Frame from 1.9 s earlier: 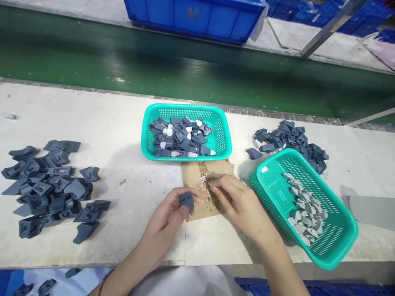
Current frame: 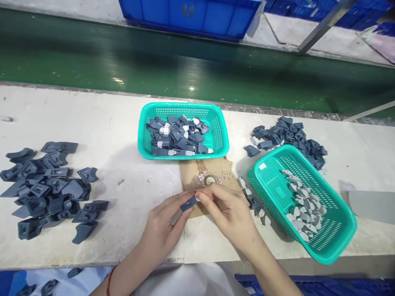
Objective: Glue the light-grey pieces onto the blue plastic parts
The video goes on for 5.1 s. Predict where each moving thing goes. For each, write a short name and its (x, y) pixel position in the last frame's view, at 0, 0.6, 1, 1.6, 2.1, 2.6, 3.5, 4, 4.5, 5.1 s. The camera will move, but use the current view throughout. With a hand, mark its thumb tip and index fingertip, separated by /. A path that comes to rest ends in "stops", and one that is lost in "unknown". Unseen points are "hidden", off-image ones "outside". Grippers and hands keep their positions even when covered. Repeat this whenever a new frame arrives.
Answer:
blue plastic part: (188, 204) (189, 213) (192, 210) (178, 190) hidden hidden hidden hidden hidden hidden
light-grey piece: (197, 198) (200, 208) (197, 201) (193, 188) hidden hidden hidden hidden hidden hidden
blue plastic part: (88, 174) (88, 174) (88, 174) (88, 174) (88, 174) (88, 174) (84, 171) (159, 192) (176, 199) (181, 204)
light-grey piece: hidden hidden hidden hidden hidden (247, 189) (224, 183) (211, 184) (209, 185) (208, 188)
left hand: (190, 208)/(199, 196) (195, 217)/(204, 211) (197, 213)/(198, 224) (181, 192)/(191, 178) (161, 164)/(164, 150) (142, 174)/(149, 157) (97, 172)/(88, 168) (163, 195)/(159, 189) (182, 202)/(182, 195) (185, 210)/(181, 200)
right hand: (200, 193)/(202, 207) (199, 204)/(203, 216) (200, 206)/(199, 216) (279, 202)/(273, 200) (285, 206)/(287, 207) (251, 179)/(239, 179) (229, 179)/(221, 179) (217, 188)/(207, 186) (216, 190)/(205, 185) (219, 191)/(209, 185)

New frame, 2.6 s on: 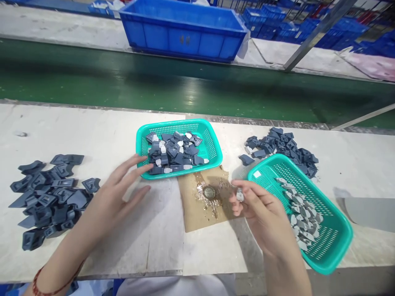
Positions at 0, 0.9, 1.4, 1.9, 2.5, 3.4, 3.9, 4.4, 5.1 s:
blue plastic part: (91, 185) (90, 181) (159, 200) (174, 206) (179, 212) (185, 210) (186, 211) (189, 213) (188, 218)
light-grey piece: (240, 196) (220, 191) (208, 193) (206, 193) (205, 196) (202, 202) (195, 205) (200, 207) (200, 218)
left hand: (143, 183)/(150, 167) (101, 182)/(93, 178) (162, 203)/(159, 198) (180, 209)/(180, 204) (183, 217)/(179, 208) (184, 216)/(193, 200) (183, 217)/(193, 199) (191, 219)/(197, 199) (192, 222)/(203, 217)
right hand: (242, 186)/(233, 187) (224, 187)/(217, 187) (214, 197)/(204, 195) (213, 198)/(203, 194) (216, 199)/(207, 194) (208, 202)/(203, 200) (201, 206)/(195, 206) (203, 208)/(198, 209) (203, 220)/(193, 223)

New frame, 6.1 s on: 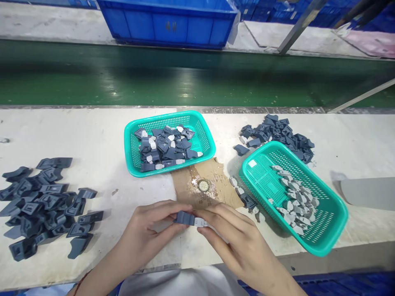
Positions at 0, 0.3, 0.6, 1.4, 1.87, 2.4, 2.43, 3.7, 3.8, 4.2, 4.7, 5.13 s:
blue plastic part: (185, 218) (185, 200) hidden hidden hidden hidden hidden hidden hidden hidden hidden hidden
light-grey piece: (201, 222) (201, 201) hidden hidden hidden hidden hidden hidden hidden hidden hidden hidden
blue plastic part: (62, 163) (62, 163) (62, 163) (55, 161) (51, 160) (152, 201) (156, 203) (180, 206) (181, 206) (183, 211) stops
light-grey piece: hidden hidden hidden (213, 185) (204, 185) (212, 184) (211, 184) hidden hidden (204, 194) (191, 207) (191, 208)
left hand: (186, 221)/(195, 210) (183, 201)/(196, 189) (168, 149)/(169, 127) (88, 161)/(85, 143) (59, 157)/(60, 151) (155, 203)/(157, 193) (159, 204)/(161, 196) (184, 209)/(186, 203) (184, 208)/(186, 203) (186, 210)/(189, 212) (185, 210)/(190, 213) (186, 213)/(191, 217)
right hand: (202, 227)/(191, 220) (252, 209)/(242, 202) (273, 201)/(261, 197) (214, 185)/(210, 179) (205, 182)/(201, 180) (213, 180)/(203, 176) (213, 180)/(203, 176) (200, 184)/(202, 193) (201, 184)/(203, 193) (204, 184)/(208, 197) (189, 199)/(195, 211) (188, 198)/(199, 214)

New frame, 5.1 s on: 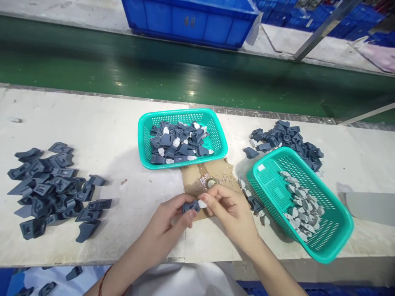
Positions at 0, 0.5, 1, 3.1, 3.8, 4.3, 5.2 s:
blue plastic part: (191, 207) (193, 210) (200, 212) hidden hidden hidden hidden
light-grey piece: (202, 204) (201, 210) (208, 213) hidden hidden hidden hidden
blue plastic part: (60, 148) (60, 148) (60, 148) (101, 172) (192, 203) (190, 201) (192, 207)
light-grey piece: hidden hidden hidden (224, 184) hidden hidden (201, 201)
left hand: (198, 209)/(201, 213) (198, 211)/(207, 211) (209, 213)/(215, 219) (109, 173)/(95, 170) (197, 209)/(199, 200) (195, 208)/(196, 199) (198, 210)/(197, 211)
right hand: (200, 194)/(210, 211) (204, 199)/(197, 213) (207, 202)/(205, 220) (227, 180)/(225, 181) (214, 181)/(214, 188) (217, 182)/(216, 189) (201, 193)/(207, 209)

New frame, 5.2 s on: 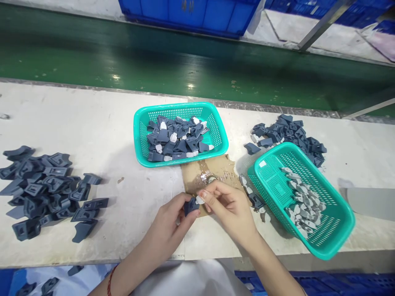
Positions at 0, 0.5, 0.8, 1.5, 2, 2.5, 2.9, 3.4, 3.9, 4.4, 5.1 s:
blue plastic part: (191, 206) (191, 207) (190, 209) (189, 211) (167, 162) hidden hidden hidden hidden hidden hidden
light-grey piece: (200, 200) (198, 202) (200, 205) (191, 180) (183, 158) hidden hidden hidden hidden hidden hidden
blue plastic part: (59, 160) (59, 160) (59, 160) (59, 160) (59, 160) (55, 161) (52, 163) (41, 160) (177, 199) (190, 201) (192, 205)
light-grey piece: hidden hidden hidden hidden hidden hidden (235, 184) (221, 185) hidden hidden (220, 190)
left hand: (197, 208)/(196, 209) (198, 210)/(199, 207) (197, 211)/(201, 211) (197, 211)/(200, 217) (178, 166)/(182, 151) (103, 144)/(96, 127) (68, 162)/(60, 153) (77, 151)/(57, 144) (183, 205)/(186, 193) (194, 205)/(202, 195) (203, 211)/(204, 205)
right hand: (200, 191)/(206, 207) (197, 197)/(202, 211) (199, 198)/(206, 213) (195, 201)/(198, 212) (291, 208)/(285, 207) (295, 209)/(296, 209) (237, 184)/(226, 178) (222, 179)/(219, 184) (214, 180)/(214, 189) (215, 182)/(215, 190) (222, 178)/(227, 196)

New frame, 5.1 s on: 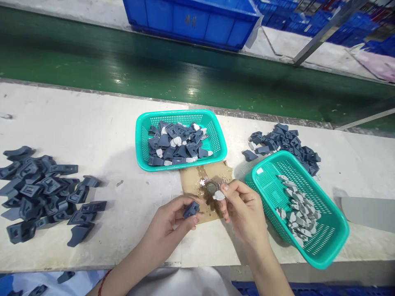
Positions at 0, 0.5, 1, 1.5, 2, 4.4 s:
light-grey piece: (218, 196) (202, 208) (198, 209) (199, 213) (209, 215) hidden
left hand: (201, 216)/(202, 210) (201, 218)/(195, 216) (200, 216)/(197, 217) (197, 214)/(196, 223) (200, 220)/(200, 213) unknown
right hand: (220, 183)/(225, 202) (202, 196)/(209, 217) (200, 201)/(209, 222) (200, 203)/(202, 220) (225, 207)/(219, 222) (238, 180)/(232, 187)

